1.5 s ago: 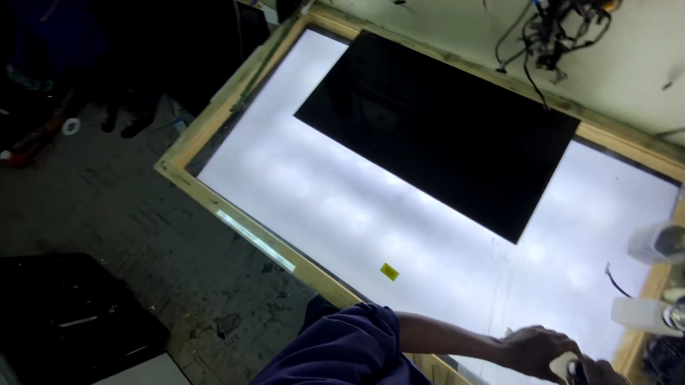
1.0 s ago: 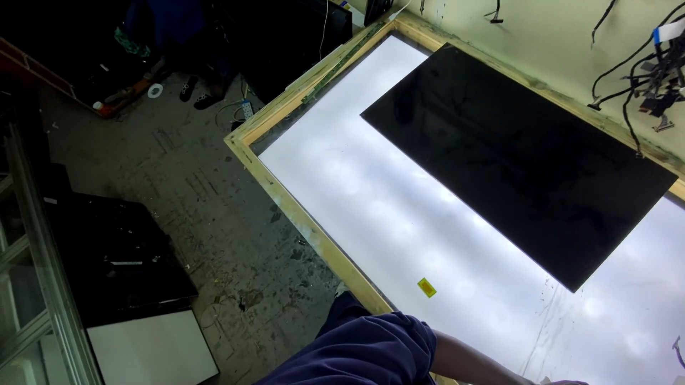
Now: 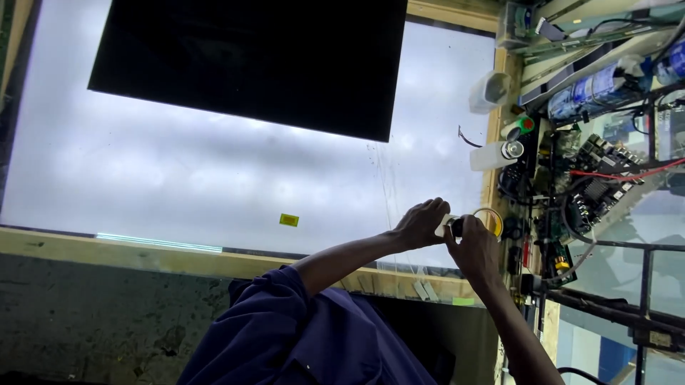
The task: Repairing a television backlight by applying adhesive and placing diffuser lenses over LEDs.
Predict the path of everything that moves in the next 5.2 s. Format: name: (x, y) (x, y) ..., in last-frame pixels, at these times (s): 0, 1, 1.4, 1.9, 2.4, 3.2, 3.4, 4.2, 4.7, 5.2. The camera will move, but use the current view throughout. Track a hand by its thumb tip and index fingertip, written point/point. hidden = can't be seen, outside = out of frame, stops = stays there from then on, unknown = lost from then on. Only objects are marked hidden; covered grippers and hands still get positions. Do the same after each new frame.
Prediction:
translucent pump dispenser bottle with metal flip lid: (449, 226) (444, 226) (442, 222) (442, 227) (446, 227) (443, 227) (444, 227) (454, 195) (459, 190) (458, 188)
left hand: (448, 244)/(448, 213) (445, 239)/(450, 212) (443, 236)/(454, 208) (439, 242)/(457, 208) (443, 244)/(454, 214) (446, 241)/(450, 213) (446, 241)/(446, 214) (424, 230)/(431, 195) (334, 234)/(336, 224) (317, 233)/(320, 225)
right hand: (444, 229)/(461, 227) (441, 225)/(461, 220) (439, 225)/(458, 220) (441, 234)/(456, 222) (439, 234)/(457, 223) (439, 229)/(459, 221) (440, 230)/(460, 222) (455, 193)/(470, 189) (460, 208)/(480, 176) (446, 193)/(482, 179)

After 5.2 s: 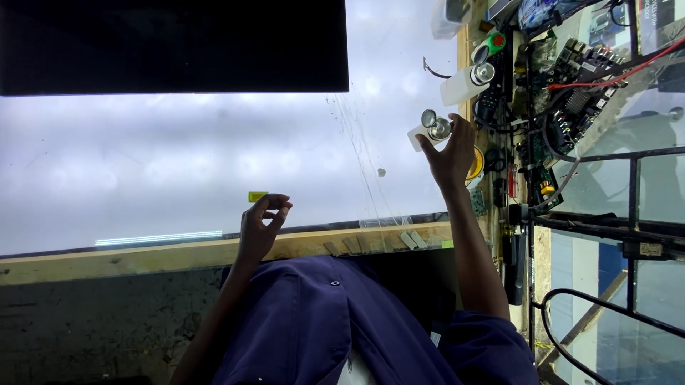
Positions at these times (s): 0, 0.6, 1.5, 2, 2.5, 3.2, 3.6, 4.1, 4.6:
small white cotton wad: (381, 172) (377, 174) (339, 222) (451, 131) (440, 123) stops
left hand: (285, 210)/(288, 201) (253, 226)/(255, 216) (336, 224)/(335, 217) (299, 227)/(301, 218) (280, 226)/(286, 219) (280, 223)/(286, 218) (282, 223)/(288, 218) (292, 224)/(297, 219) (424, 160)/(412, 120)
right hand: (417, 141)/(452, 117) (376, 177)/(375, 173) (348, 220)/(342, 214) (451, 131)/(451, 134) (443, 126)/(444, 129) stops

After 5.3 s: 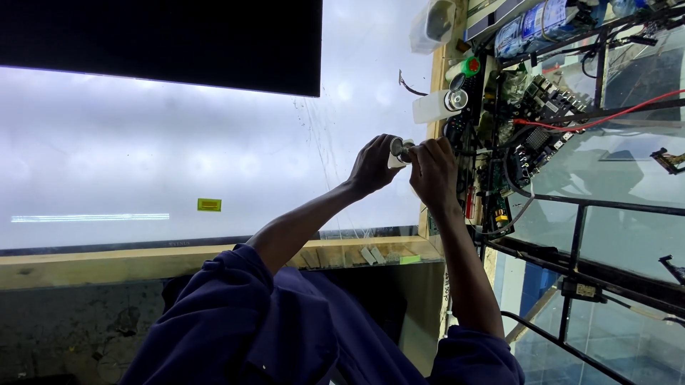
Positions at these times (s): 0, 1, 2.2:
left hand: (404, 167)/(399, 144) (405, 166)/(397, 146) (355, 201)/(358, 178)

